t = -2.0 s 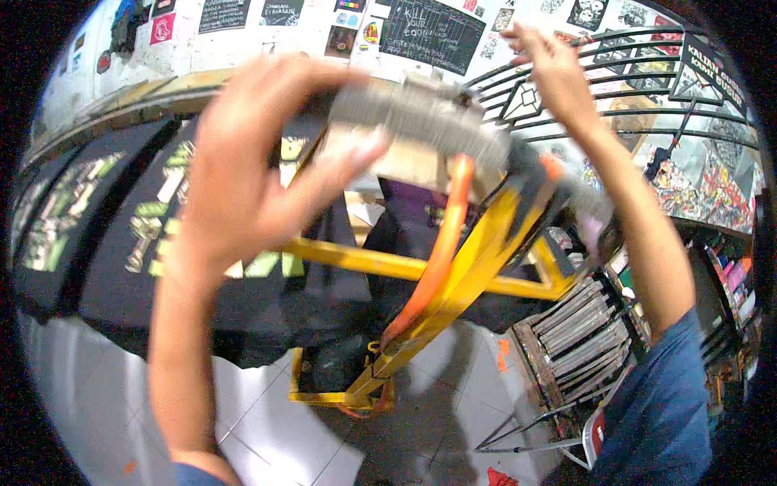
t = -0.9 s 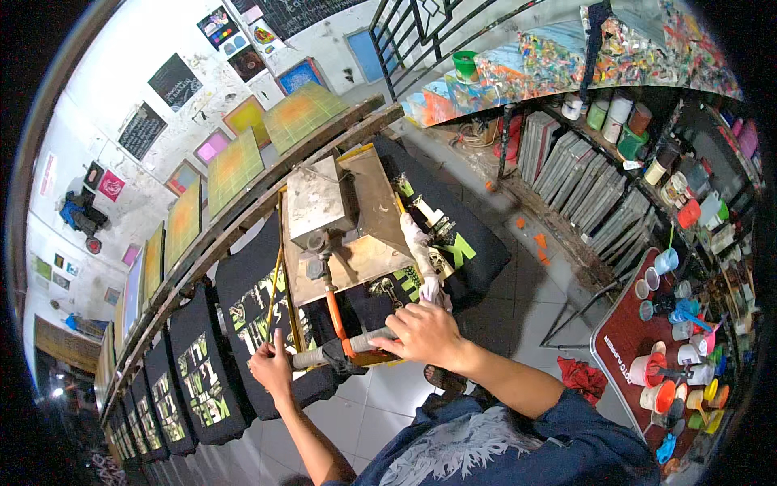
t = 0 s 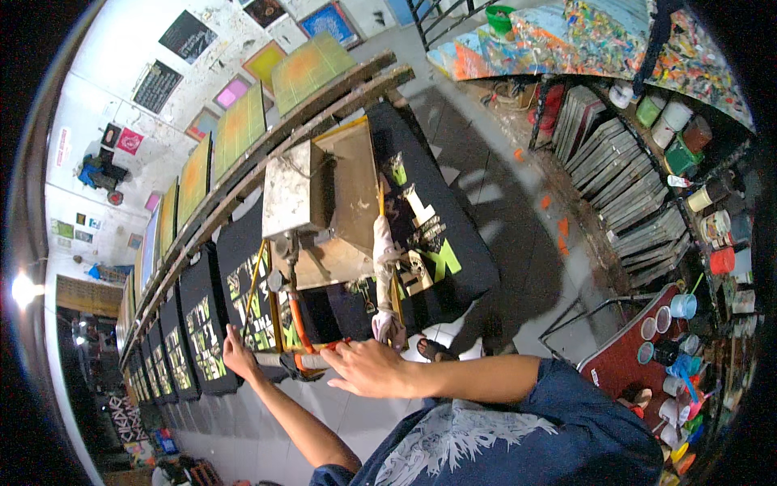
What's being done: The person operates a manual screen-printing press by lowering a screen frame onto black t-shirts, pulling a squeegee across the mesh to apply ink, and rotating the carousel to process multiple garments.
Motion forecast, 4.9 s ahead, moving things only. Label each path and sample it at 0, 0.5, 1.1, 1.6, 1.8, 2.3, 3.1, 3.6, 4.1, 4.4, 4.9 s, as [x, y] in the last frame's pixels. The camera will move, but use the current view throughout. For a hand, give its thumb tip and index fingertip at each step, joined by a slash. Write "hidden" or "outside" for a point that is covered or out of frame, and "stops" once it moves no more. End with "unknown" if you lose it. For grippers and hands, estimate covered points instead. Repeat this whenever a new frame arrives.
yellow-framed flash dryer with metal hood and orange hose: [313, 231] [315, 238] [308, 245] [283, 265] [280, 266] [289, 303] [390, 325] [447, 285] [430, 277] [427, 281] [425, 288]
left hand: [227, 327]/[234, 327] [233, 337]/[235, 331] [244, 336]/[241, 326] [257, 334]/[265, 335] [263, 331]/[265, 343] [280, 378]/[285, 389] [374, 433]/[373, 435] [465, 423]/[448, 420] [446, 414]/[429, 413] stops
right hand: [331, 383]/[328, 346] [338, 375]/[329, 348] [339, 369]/[338, 337] [361, 322]/[377, 318] [371, 320]/[386, 320] [391, 351]/[410, 356] [524, 385]/[536, 393] [600, 309]/[609, 321] [597, 298]/[598, 286] [601, 308]/[601, 308] [604, 308]/[602, 307]

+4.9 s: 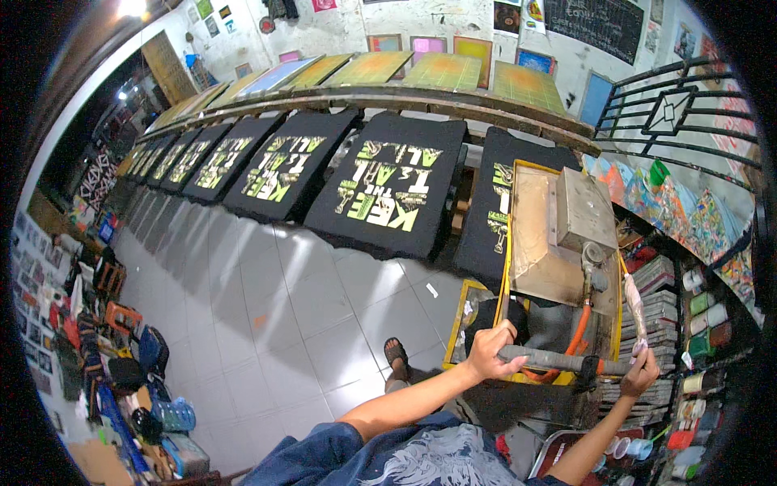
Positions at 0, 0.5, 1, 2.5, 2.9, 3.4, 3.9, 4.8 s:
yellow-framed flash dryer with metal hood and orange hose: [573, 253] [573, 261] [575, 255] [574, 258] [574, 256] [541, 262] [514, 261] [504, 227]
left hand: [523, 357]/[505, 346] [523, 349]/[503, 340] [523, 349]/[505, 337] [520, 348]/[501, 337] [517, 333]/[503, 337] [419, 293]/[409, 298] [390, 333]/[377, 339] [381, 274]/[376, 283]
right hand: [647, 347]/[639, 355] [643, 341]/[638, 344] [645, 341]/[636, 348] [643, 341]/[636, 348] [641, 341]/[635, 346] [561, 363]/[562, 379] [551, 369]/[553, 386] [533, 325]/[539, 341]

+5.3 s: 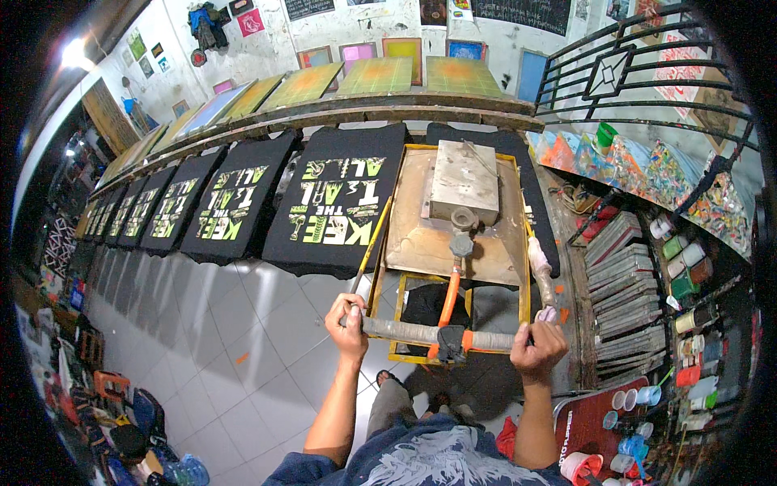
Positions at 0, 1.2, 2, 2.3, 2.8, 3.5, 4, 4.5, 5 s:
yellow-framed flash dryer with metal hood and orange hose: [459, 225] [451, 222] [435, 197] [453, 208] [442, 199] [448, 184] stops
left hand: [357, 307]/[352, 321] [367, 319]/[357, 327] [331, 250]/[330, 259] [365, 294]/[356, 307] [348, 292]/[347, 306] [334, 258]/[344, 261] [323, 262]/[335, 259] stops
right hand: [526, 325]/[531, 339] [539, 330]/[540, 345] [481, 289]/[489, 304] [531, 306]/[538, 310] [515, 295]/[522, 308] [496, 265]/[506, 281] [492, 268]/[503, 283] [493, 267]/[504, 283] [502, 270]/[510, 275]

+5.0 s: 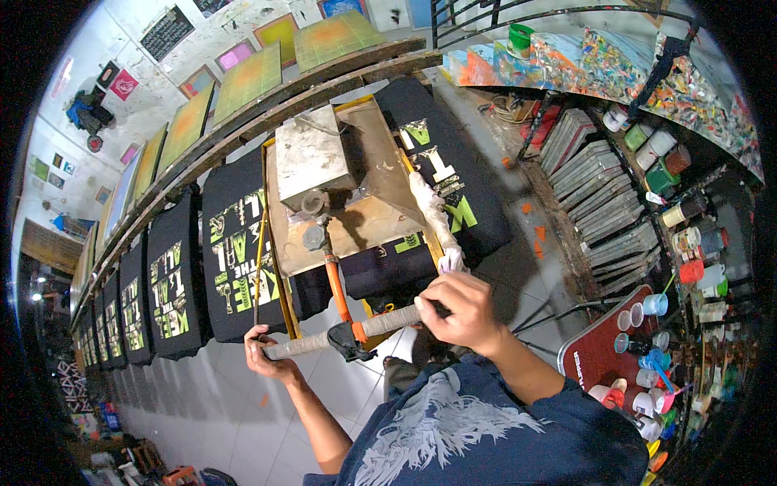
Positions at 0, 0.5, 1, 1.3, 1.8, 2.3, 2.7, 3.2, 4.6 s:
yellow-framed flash dryer with metal hood and orange hose: [330, 209] [332, 208] [332, 210] [330, 209] [331, 212] [312, 233] [340, 293] [358, 293] [346, 301]
left hand: [251, 346]/[262, 330] [252, 342]/[263, 328] [252, 343]/[269, 349] [252, 342]/[267, 339] [256, 338]/[269, 333] [262, 329]/[274, 328] [270, 360]/[278, 362] [265, 338]/[267, 340] [276, 335]/[279, 331]
right hand: [421, 299]/[433, 301] [461, 236]/[469, 205] [460, 235]/[469, 207] [463, 233]/[469, 206] [486, 242]/[481, 233] [392, 306]/[426, 311] [416, 392]/[438, 404] [399, 406]/[416, 418] [415, 415]/[418, 423]

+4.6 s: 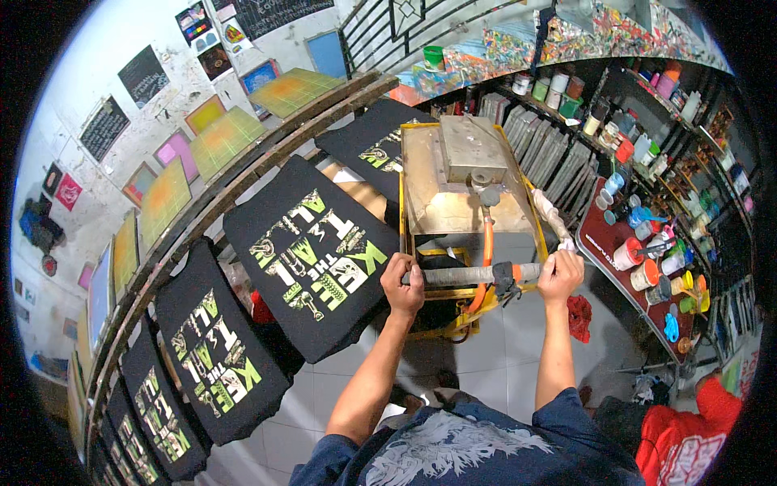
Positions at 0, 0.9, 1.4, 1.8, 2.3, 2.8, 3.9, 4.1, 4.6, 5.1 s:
yellow-framed flash dryer with metal hood and orange hose: [471, 188] [480, 208] [456, 228] [391, 268] [342, 241] [319, 224] [305, 221] [307, 225] [302, 228] [298, 226]
left hand: [416, 265]/[411, 269] [409, 254]/[409, 257] [428, 322]/[421, 317] [403, 398]/[401, 408] [331, 367]/[336, 372] [283, 343]/[289, 347] [279, 362]/[288, 363] [283, 367]/[292, 369] [281, 371]/[292, 374] [277, 365]/[290, 368]
right hand: [549, 255]/[554, 264] [537, 244]/[540, 248] [546, 264]/[548, 267] [513, 296]/[519, 296] [444, 251]/[454, 258] [389, 233]/[401, 240] [453, 217]/[458, 191] [453, 216]/[458, 192] [451, 207]/[455, 185] [418, 192]/[417, 168]

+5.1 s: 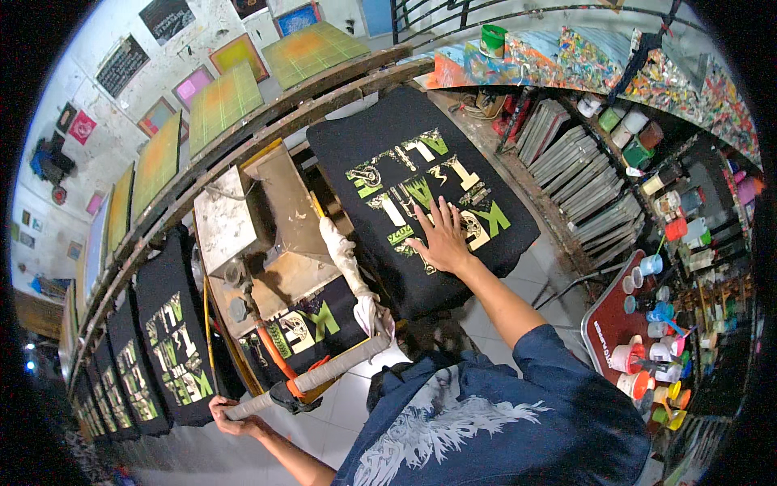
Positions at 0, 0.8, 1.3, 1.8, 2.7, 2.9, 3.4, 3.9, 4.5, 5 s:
yellow-framed flash dryer with metal hood and orange hose: [257, 258] [248, 267] [254, 258] [247, 277] [226, 298] [229, 302] [227, 347] [209, 326] [209, 325] [198, 315]
left hand: [216, 411]/[229, 411] [202, 424]/[198, 409] [204, 398]/[201, 390] [234, 394]/[233, 386] [276, 398]/[254, 391] [283, 410]/[261, 403] [305, 463]/[286, 460] [241, 437]/[244, 450] [224, 445]/[231, 451] [206, 418]/[215, 424]
right hand: [410, 241]/[418, 206] [401, 359]/[379, 327] [336, 402]/[307, 371] [335, 349]/[348, 344] [360, 319]/[370, 317] [371, 326]/[379, 324] [358, 385]/[361, 373] [309, 374]/[312, 366] [296, 395]/[309, 400] [278, 363]/[289, 368]

